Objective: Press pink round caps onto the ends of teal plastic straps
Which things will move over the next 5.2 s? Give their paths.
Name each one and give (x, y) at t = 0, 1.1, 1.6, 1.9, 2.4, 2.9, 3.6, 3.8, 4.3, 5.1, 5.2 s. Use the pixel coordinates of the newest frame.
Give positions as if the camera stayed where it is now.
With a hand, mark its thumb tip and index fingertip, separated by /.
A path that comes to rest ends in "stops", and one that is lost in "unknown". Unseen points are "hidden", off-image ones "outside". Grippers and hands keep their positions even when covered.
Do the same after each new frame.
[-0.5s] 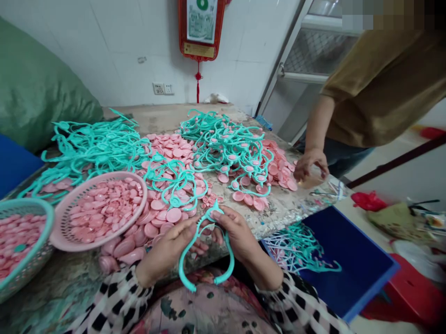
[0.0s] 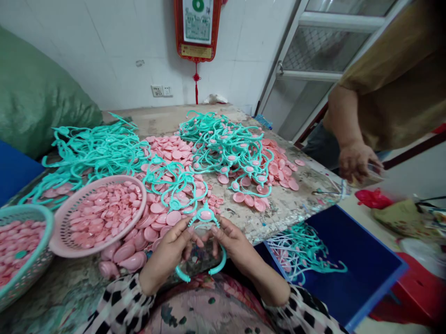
teal plastic stethoscope-shaped strap: (203, 238) (189, 237) (195, 253) (190, 238) (186, 224) (189, 228) (190, 256) (193, 260) (190, 259) (188, 255) (189, 253)
left hand: (196, 225)/(200, 217) (184, 218)/(184, 216) (189, 233)/(195, 231) (178, 226)/(183, 223) (172, 222)/(178, 216) (179, 232)/(182, 221) (179, 227)/(178, 246) (186, 228)/(184, 246) (189, 228)/(192, 238) (189, 233)/(196, 239) (190, 234)/(196, 238)
right hand: (211, 225)/(205, 220) (216, 237)/(213, 240) (224, 215)/(220, 217) (218, 210)/(216, 211) (224, 234)/(222, 237) (225, 221)/(224, 226) (229, 221)/(223, 218) (224, 231)/(220, 230) (215, 227)/(213, 220) (200, 232)/(198, 227) (200, 231)/(199, 226)

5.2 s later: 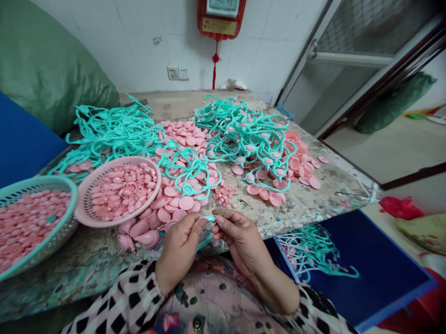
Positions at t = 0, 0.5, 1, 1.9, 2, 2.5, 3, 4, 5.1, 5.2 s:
teal plastic stethoscope-shaped strap: (203, 238) (207, 231) (205, 228) (205, 252) (205, 252) (211, 241) (221, 239) (226, 241) (204, 261) (203, 258)
small pink round cap: hidden hidden hidden (214, 226) (214, 227) (218, 229) (226, 230) (227, 237) (234, 243) (233, 240)
left hand: (204, 220)/(210, 225) (207, 228)/(214, 231) (207, 227)/(216, 219) (202, 220)/(202, 238) (204, 220)/(200, 241) (209, 227)/(209, 245) (221, 227)/(214, 247) (220, 238)/(216, 260) (217, 215)/(213, 219) (214, 213)/(211, 219)
right hand: (217, 218)/(215, 213) (217, 220)/(216, 218) (217, 221)/(211, 217) (214, 228)/(212, 225) (214, 230)/(211, 224) (218, 231)/(213, 231) (228, 233)/(223, 239) (245, 232)/(235, 224) (235, 204)/(232, 207) (235, 203)/(231, 202)

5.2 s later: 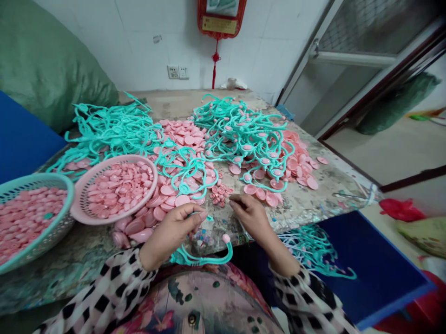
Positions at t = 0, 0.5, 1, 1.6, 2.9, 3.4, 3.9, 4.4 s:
teal plastic stethoscope-shaped strap: (195, 256) (203, 260) (205, 265) (209, 272) (215, 273) (214, 270) (219, 272) (218, 268)
small pink round cap: (226, 238) (231, 247) (230, 259) (234, 273) (240, 274) (241, 274) (236, 281) (242, 264)
left hand: (208, 212)/(205, 218) (208, 214)/(210, 219) (212, 220)/(215, 227) (214, 222)/(214, 233) (219, 225)/(211, 243) (218, 229)/(216, 244) stops
right hand: (230, 202)/(227, 201) (219, 214)/(216, 214) (219, 219)/(219, 221) (218, 232)/(216, 238) (222, 238)/(223, 241) (221, 239)/(218, 236) (224, 228)/(227, 251) (232, 223)/(219, 255)

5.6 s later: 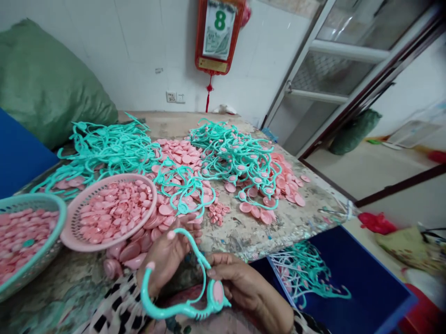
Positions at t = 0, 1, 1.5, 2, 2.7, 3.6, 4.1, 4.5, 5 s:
teal plastic stethoscope-shaped strap: hidden hidden hidden hidden (189, 193) (194, 181) (208, 228) (206, 239) (219, 230)
right hand: (208, 274)/(204, 272) (164, 283)/(147, 280) unknown

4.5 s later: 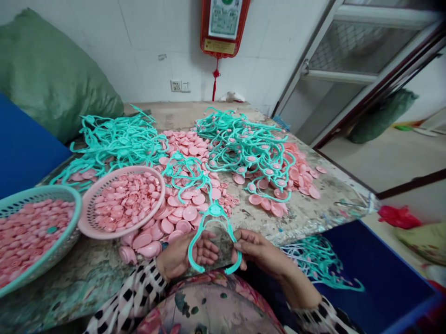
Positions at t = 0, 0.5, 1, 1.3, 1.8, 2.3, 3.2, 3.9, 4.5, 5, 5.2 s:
teal plastic stethoscope-shaped strap: (215, 230) (229, 222) (204, 230) (210, 229) (214, 237) (220, 243) (220, 242) (218, 248) (218, 248) stops
left hand: (204, 231)/(214, 238) (203, 237)/(214, 229) (204, 228)/(219, 226) (196, 224)/(215, 226) (202, 229)/(208, 226) (217, 231)/(215, 237) (216, 233)/(215, 236) (216, 233)/(219, 230) (216, 234)/(219, 234) (215, 236)/(221, 234) (216, 237)/(223, 234)
right hand: (234, 245)/(234, 248) (251, 249)/(247, 247) (197, 272)/(198, 265) (192, 268)/(201, 267) (217, 283)/(213, 287) (240, 204)/(232, 200) (242, 215)/(241, 217) (221, 224)/(213, 219) (225, 225)/(216, 223) (219, 226)/(217, 225) (221, 225)/(221, 220)

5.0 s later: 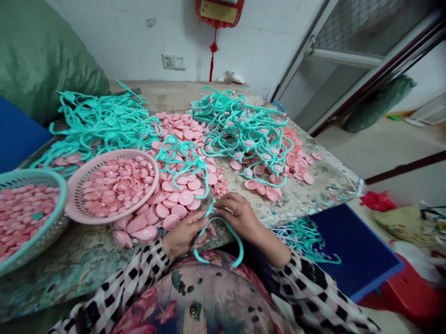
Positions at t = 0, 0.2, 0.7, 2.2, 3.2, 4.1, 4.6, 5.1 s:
teal plastic stethoscope-shaped strap: (217, 232) (217, 230) (217, 233) (218, 231) (223, 222) (224, 228) (219, 222) (217, 228)
pink oval disc: hidden hidden hidden hidden (214, 207) (204, 240) (204, 237) (201, 246)
left hand: (211, 219)/(217, 217) (212, 220)/(218, 217) (211, 222)/(216, 224) (210, 221)/(218, 220) (207, 226)/(218, 220) (211, 231)/(219, 224) (211, 227)/(216, 223) (211, 227)/(218, 228)
right hand: (215, 209)/(212, 208) (217, 208)/(217, 204) (216, 209)/(216, 201) (211, 210)/(212, 217) (240, 217)/(238, 221) (239, 199)/(234, 194) (236, 212)/(233, 221) (232, 218)/(230, 228)

